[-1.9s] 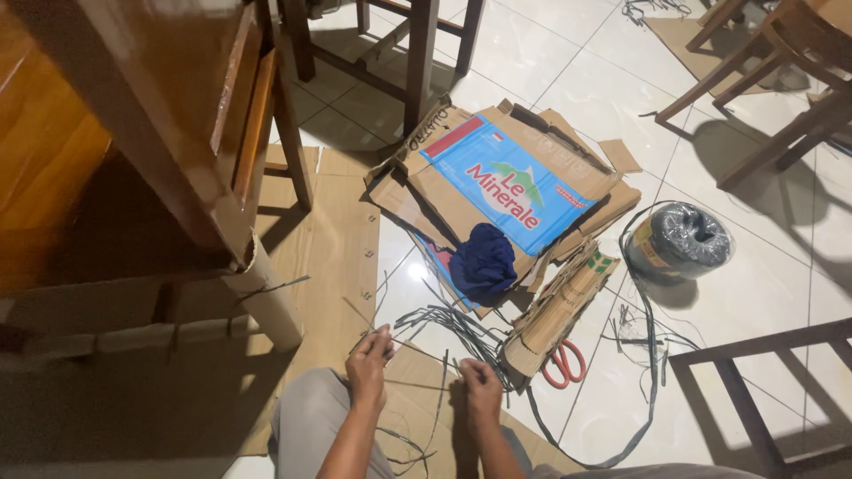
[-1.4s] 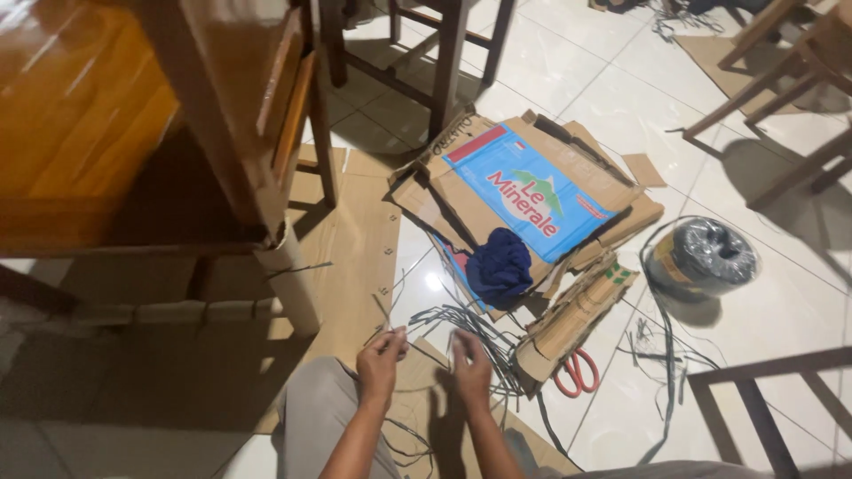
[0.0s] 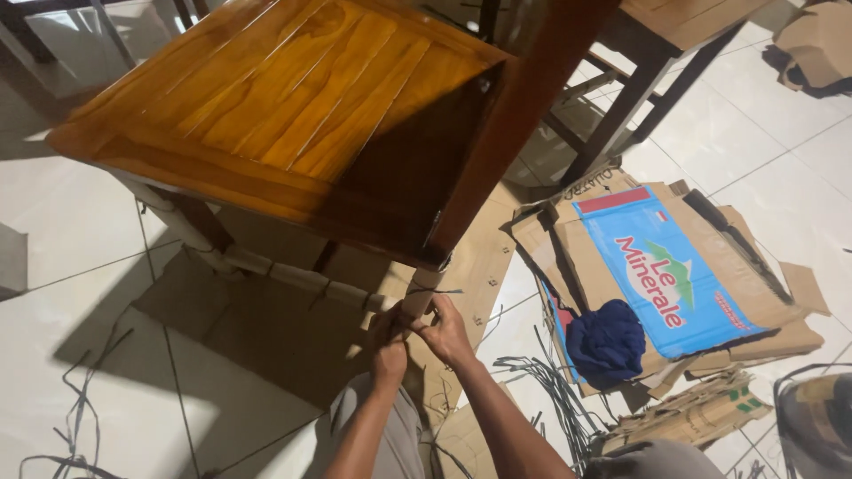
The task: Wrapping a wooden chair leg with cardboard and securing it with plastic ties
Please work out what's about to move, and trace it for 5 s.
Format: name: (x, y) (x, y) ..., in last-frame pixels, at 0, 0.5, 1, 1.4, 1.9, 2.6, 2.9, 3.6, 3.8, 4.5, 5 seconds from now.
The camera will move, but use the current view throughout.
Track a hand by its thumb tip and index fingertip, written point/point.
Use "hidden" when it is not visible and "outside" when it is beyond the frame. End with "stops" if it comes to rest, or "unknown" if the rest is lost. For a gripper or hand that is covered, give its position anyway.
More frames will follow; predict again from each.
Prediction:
thin black plastic tie: (415, 323) (416, 319) (414, 318) (408, 319) (420, 325) (412, 324) (412, 325) (404, 350) (405, 343) (405, 327) (402, 335)
left hand: (397, 341)/(398, 342) (409, 310)/(405, 278) (400, 301)/(405, 274) (392, 300)/(392, 301) (395, 322)/(392, 332) (405, 324)/(407, 319) (409, 321)/(409, 320) (408, 337)/(411, 336) (410, 339)/(410, 336) (407, 342)/(404, 337) (407, 346)/(407, 348)
right hand: (403, 321)/(420, 294) (404, 323)/(420, 313) (408, 322)/(421, 313) (408, 323)/(422, 313) (411, 319)/(421, 312) (415, 321)/(415, 306) (417, 338)/(413, 325) (418, 372)/(409, 359) (414, 380)/(403, 368) (410, 326)/(414, 329) (412, 338)/(414, 340)

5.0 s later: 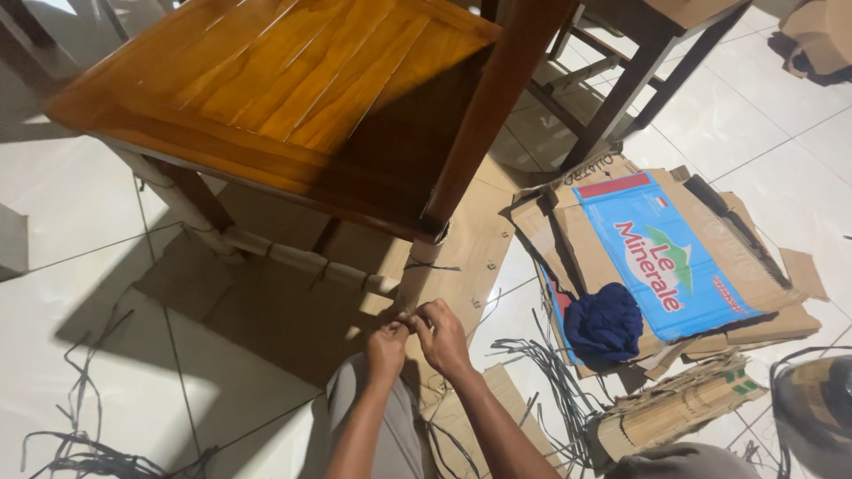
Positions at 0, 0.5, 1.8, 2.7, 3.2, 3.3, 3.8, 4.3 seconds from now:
thin black plastic tie: (403, 317) (417, 327) (413, 315) (414, 311) (416, 309) (417, 308) (415, 311) (414, 302)
left hand: (409, 329)/(408, 331) (413, 318)/(411, 323) (410, 319)/(414, 317) (405, 312)/(411, 306) (412, 312)/(417, 309) (414, 318)/(419, 314) (403, 322)/(400, 326) (400, 321)/(402, 325)
right hand: (413, 319)/(416, 321) (425, 337)/(431, 343) (416, 319)/(415, 313) (423, 312)/(419, 314) (421, 314)/(421, 319) (421, 315)/(421, 321) (421, 314)/(426, 318) (427, 290)/(428, 294)

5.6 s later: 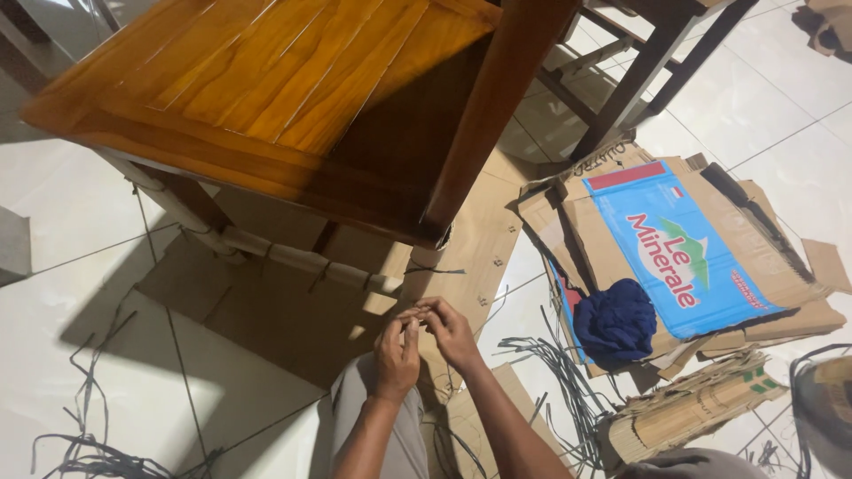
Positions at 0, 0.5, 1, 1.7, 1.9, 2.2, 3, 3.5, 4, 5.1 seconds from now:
left hand: (415, 325)/(418, 317) (399, 321)/(400, 324) (419, 303)/(417, 317) (412, 300)/(412, 306) (417, 301)/(417, 308) (416, 301)/(415, 305) (416, 313)/(416, 317) (414, 318)/(412, 310) (415, 320)/(413, 318) (411, 288)/(413, 311)
right hand: (426, 314)/(417, 308) (419, 308)/(418, 307) (421, 312)/(417, 315) (426, 308)/(422, 309) (427, 308)/(428, 305) (426, 308)/(422, 305) (421, 314)/(417, 308) (424, 315)/(420, 310) (424, 317)/(420, 312) (438, 309)/(436, 314)

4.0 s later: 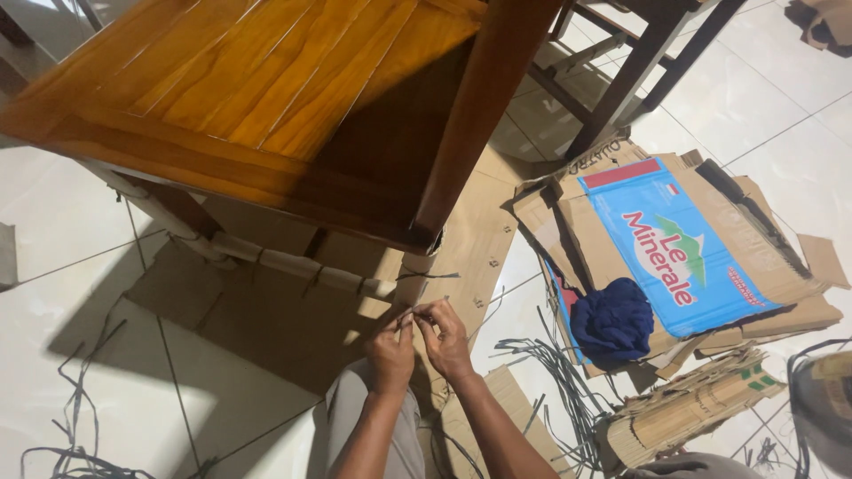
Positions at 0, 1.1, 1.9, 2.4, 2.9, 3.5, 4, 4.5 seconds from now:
thin black plastic tie: (413, 311) (416, 307) (412, 316) (411, 319) (407, 309) (404, 293) stops
thin black plastic tie: hidden hidden hidden hidden hidden hidden (573, 380) (613, 355)
left hand: (410, 322)/(408, 320) (405, 292)/(408, 314) (409, 310)/(408, 304) (408, 312)/(405, 312) (408, 312)/(401, 309) (479, 358)/(467, 358) (512, 382)/(501, 381) (527, 381)/(517, 381)
right hand: (419, 320)/(415, 315) (433, 311)/(431, 316) (418, 321)/(417, 331) (418, 333)/(417, 344) (430, 346)/(428, 359) (557, 365)/(554, 364) (576, 390)/(577, 379) (619, 361)/(615, 351)

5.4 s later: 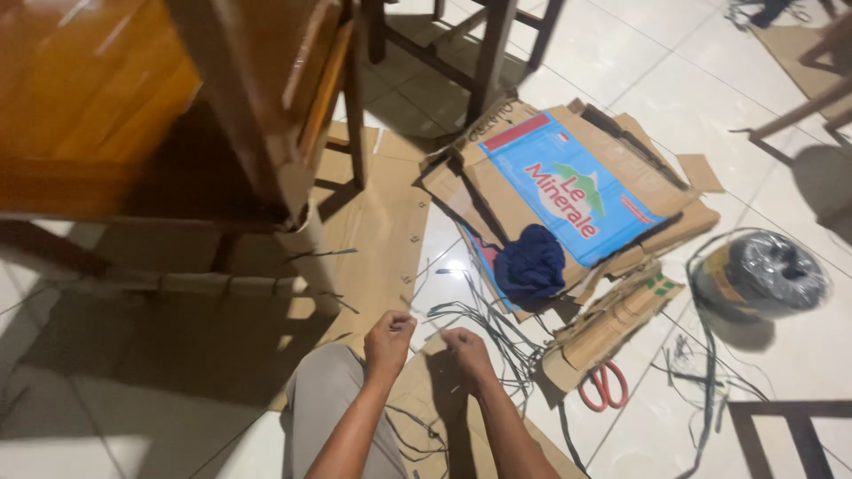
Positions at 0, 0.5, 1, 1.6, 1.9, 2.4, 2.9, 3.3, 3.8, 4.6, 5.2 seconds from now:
thin black plastic tie: (429, 323) (389, 295) (347, 301) (342, 314) (341, 314) (341, 317) (344, 327) (336, 342) (335, 345) (348, 345) (336, 334)
left hand: (414, 324)/(410, 321) (356, 314)/(346, 329) (344, 308)/(336, 308) (344, 323)/(336, 321) (344, 320)/(323, 321) (343, 315)/(317, 317) (339, 324)/(337, 330) (333, 332)/(338, 330) (334, 335)/(339, 341) (345, 342)/(347, 346) (337, 348)/(339, 340)
right hand: (441, 337)/(442, 342) (408, 307)/(407, 306) (348, 288)/(346, 286) (340, 297)/(343, 300) (337, 296)/(340, 299) (338, 297)/(339, 299) (347, 316)/(346, 324) (335, 343)/(334, 342) (336, 349)/(336, 343) (358, 351)/(354, 349) (334, 332)/(340, 334)

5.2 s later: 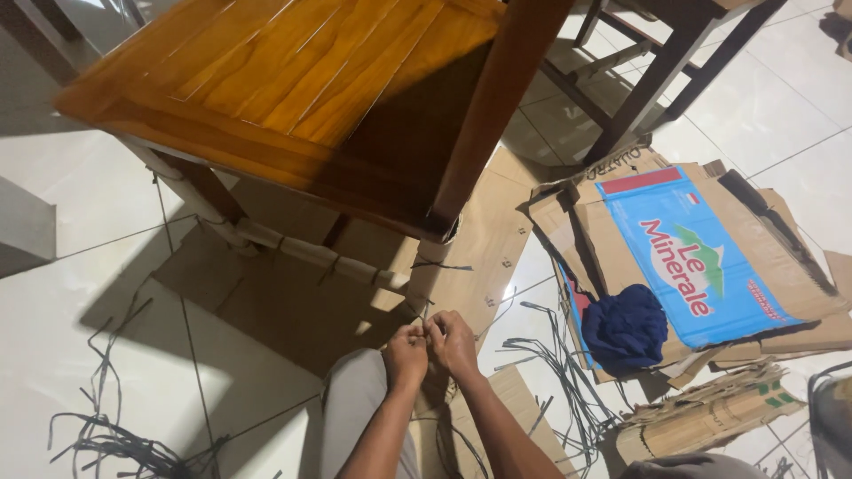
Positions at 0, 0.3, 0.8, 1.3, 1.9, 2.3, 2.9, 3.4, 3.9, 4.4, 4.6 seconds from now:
thin black plastic tie: (425, 326) (422, 323) (419, 324) (422, 327) (419, 319) (422, 319) (421, 321) (424, 313) (424, 306) stops
left hand: (420, 340)/(422, 332) (414, 335)/(419, 328) (414, 333)/(419, 331) (415, 328)/(418, 328) (412, 324)/(415, 319) (413, 324)/(417, 319) (417, 330)/(416, 328) (406, 317)/(401, 319) (396, 315)/(394, 318) (397, 319)/(394, 322) (403, 329)/(405, 327)
right hand: (426, 325)/(430, 328) (429, 332)/(426, 326) (432, 341)/(418, 322) (424, 336)/(420, 325) (423, 321)/(425, 323) (421, 324)/(420, 320) (423, 328)/(420, 321) (435, 320)/(436, 317) (439, 306)/(442, 306) (439, 308)/(442, 308) (436, 317)/(433, 312)

